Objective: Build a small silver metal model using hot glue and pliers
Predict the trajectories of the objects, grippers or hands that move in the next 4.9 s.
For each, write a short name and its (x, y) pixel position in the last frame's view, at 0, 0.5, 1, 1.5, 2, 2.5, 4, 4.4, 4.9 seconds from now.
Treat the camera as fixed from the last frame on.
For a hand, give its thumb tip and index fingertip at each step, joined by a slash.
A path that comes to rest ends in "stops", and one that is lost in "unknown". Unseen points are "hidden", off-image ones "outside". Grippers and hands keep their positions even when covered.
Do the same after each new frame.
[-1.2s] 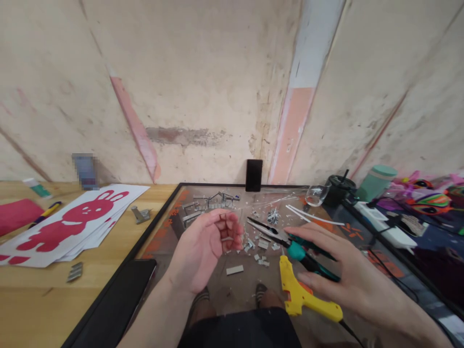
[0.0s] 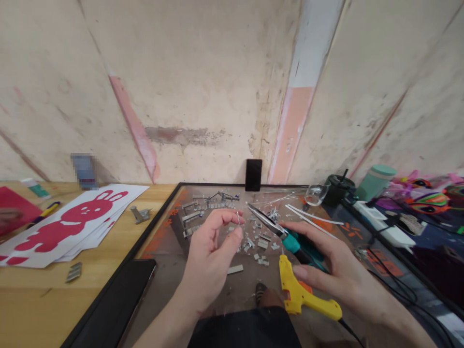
teal-handled needle-nose pliers: (289, 242) (289, 250) (288, 249) (287, 250) stops
left hand: (240, 228)/(243, 226) (243, 234)/(247, 227) (236, 224)/(239, 234) (237, 225)/(240, 236) (236, 225)/(239, 236) (234, 224)/(234, 236) (237, 229)/(244, 238) (240, 224)/(241, 233) (235, 226)/(240, 226)
right hand: (292, 264)/(280, 226) (293, 273)/(281, 232) (295, 269)/(281, 230) (294, 266)/(279, 233) (293, 268)/(278, 234) (287, 278)/(275, 238) (288, 280)/(277, 238) (286, 277)/(275, 238) (288, 276)/(276, 239)

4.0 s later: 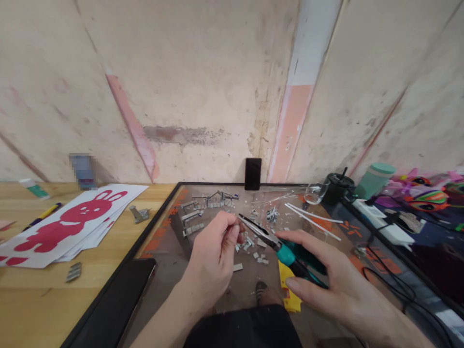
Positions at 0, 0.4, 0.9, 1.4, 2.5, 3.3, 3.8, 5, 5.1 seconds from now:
teal-handled needle-nose pliers: (284, 252) (283, 251) (283, 252) (281, 252) (280, 252) (274, 253) (280, 248) stops
thin silver metal strip: (238, 223) (238, 222) (236, 221) (238, 223) (238, 221) (237, 222) (229, 219) stops
left hand: (236, 228)/(242, 237) (238, 223)/(240, 232) (234, 225)/(239, 225) (236, 229)/(243, 229) (234, 228)/(242, 222) (236, 223)/(238, 229) (230, 220)/(231, 225) (225, 220)/(227, 224) (224, 223)/(227, 223)
right hand: (286, 279)/(276, 237) (284, 275)/(274, 237) (287, 275)/(275, 238) (284, 275)/(273, 243) (286, 271)/(271, 240) (277, 275)/(265, 246) (287, 272)/(271, 240) stops

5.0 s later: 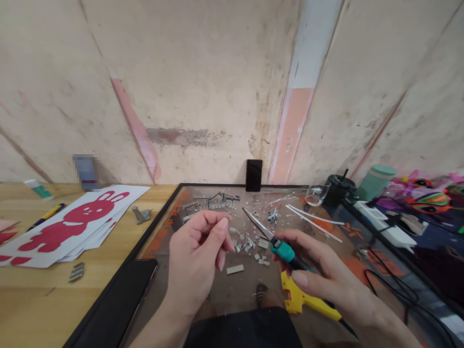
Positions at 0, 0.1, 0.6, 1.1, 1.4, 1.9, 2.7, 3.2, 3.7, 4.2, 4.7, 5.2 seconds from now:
thin silver metal strip: (228, 219) (229, 221) (236, 222) (236, 225) (232, 221) (235, 222) (234, 222) (236, 221) (231, 220) (237, 222) stops
left hand: (227, 221)/(229, 224) (226, 223)/(229, 224) (234, 227)/(238, 227) (237, 224)/(236, 234) (230, 224)/(232, 225) (233, 223)/(235, 229) (234, 225)/(235, 226) (239, 222)/(240, 232) (229, 222)/(233, 229) (236, 229)/(240, 226) (236, 228)/(241, 226) (239, 228)/(243, 230)
right hand: (290, 275)/(273, 239) (288, 274)/(272, 241) (280, 275)/(266, 243) (289, 280)/(272, 246) (289, 275)/(271, 245) (282, 275)/(270, 244) (285, 275)/(270, 245) (293, 268)/(277, 240) (294, 273)/(272, 242) (287, 269)/(270, 242) (283, 272)/(268, 246) (281, 273)/(268, 243)

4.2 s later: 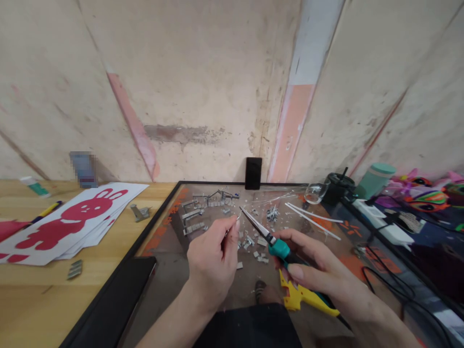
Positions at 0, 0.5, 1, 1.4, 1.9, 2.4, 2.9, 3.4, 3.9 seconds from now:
thin silver metal strip: (236, 220) (238, 219) (239, 220) (237, 221) (244, 224) (242, 223) (246, 226) (244, 225) (247, 232)
left hand: (236, 227)/(240, 224) (236, 226)/(241, 224) (238, 226)/(243, 228) (238, 220)/(238, 232) (245, 224)/(247, 238) (243, 223)/(246, 235) (248, 225)/(249, 239) (242, 226)/(246, 238) (253, 228)/(252, 240)
right hand: (288, 267)/(270, 240) (284, 270)/(268, 244) (281, 271)/(268, 241) (276, 269)/(263, 239) (267, 277)/(258, 240) (271, 274)/(260, 241) (272, 268)/(265, 243) (270, 281)/(260, 244) (277, 270)/(267, 235)

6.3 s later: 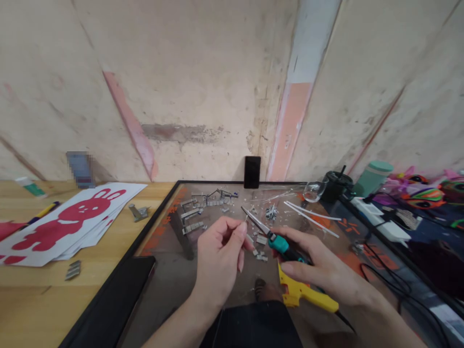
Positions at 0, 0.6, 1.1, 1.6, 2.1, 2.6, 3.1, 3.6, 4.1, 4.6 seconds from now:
teal-handled needle-nose pliers: (279, 243) (281, 246) (277, 247) (287, 250) (286, 235) (298, 239) (292, 234) (279, 247) (281, 242) (282, 240)
thin silver metal strip: (244, 227) (243, 237) (242, 225) (246, 237) (251, 230) (261, 240) (219, 220) (236, 219) (241, 224) (239, 223)
left hand: (247, 223)/(248, 234) (249, 224)/(248, 237) (243, 226)/(245, 235) (256, 228)/(253, 244) (255, 227)/(253, 240) (267, 238)/(268, 251) (222, 210)/(225, 214) (236, 219)/(239, 225) (242, 223)/(246, 230) (241, 222)/(242, 226)
right hand: (280, 264)/(267, 234) (280, 267)/(269, 232) (275, 271)/(263, 238) (289, 274)/(274, 237) (284, 255)/(272, 230) (298, 263)/(278, 233) (294, 254)/(283, 226) (281, 275)/(268, 240) (280, 264)/(269, 237) (277, 264)/(270, 231)

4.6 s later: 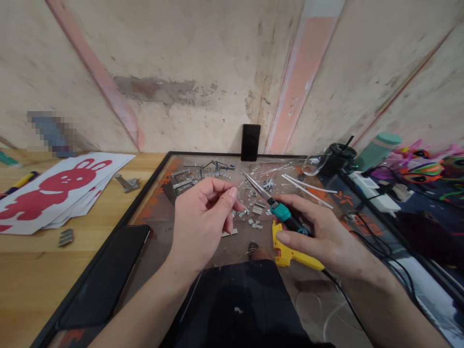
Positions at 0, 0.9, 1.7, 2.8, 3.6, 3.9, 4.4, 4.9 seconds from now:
teal-handled needle-nose pliers: (281, 211) (275, 216) (271, 217) (284, 204) (275, 214) (277, 215) (270, 217) (275, 208)
left hand: (236, 191)/(237, 195) (238, 189)/(234, 201) (239, 191)/(236, 203) (246, 193)/(239, 203) (242, 189)/(234, 203) (242, 191)/(235, 203) (242, 189)/(233, 205) (245, 192)/(235, 207)
right hand: (274, 234)/(267, 201) (271, 235)/(263, 203) (274, 240)/(260, 216) (286, 223)/(271, 210) (279, 233)/(264, 213) (281, 238)/(259, 219) (271, 246)/(253, 216) (273, 234)/(258, 202)

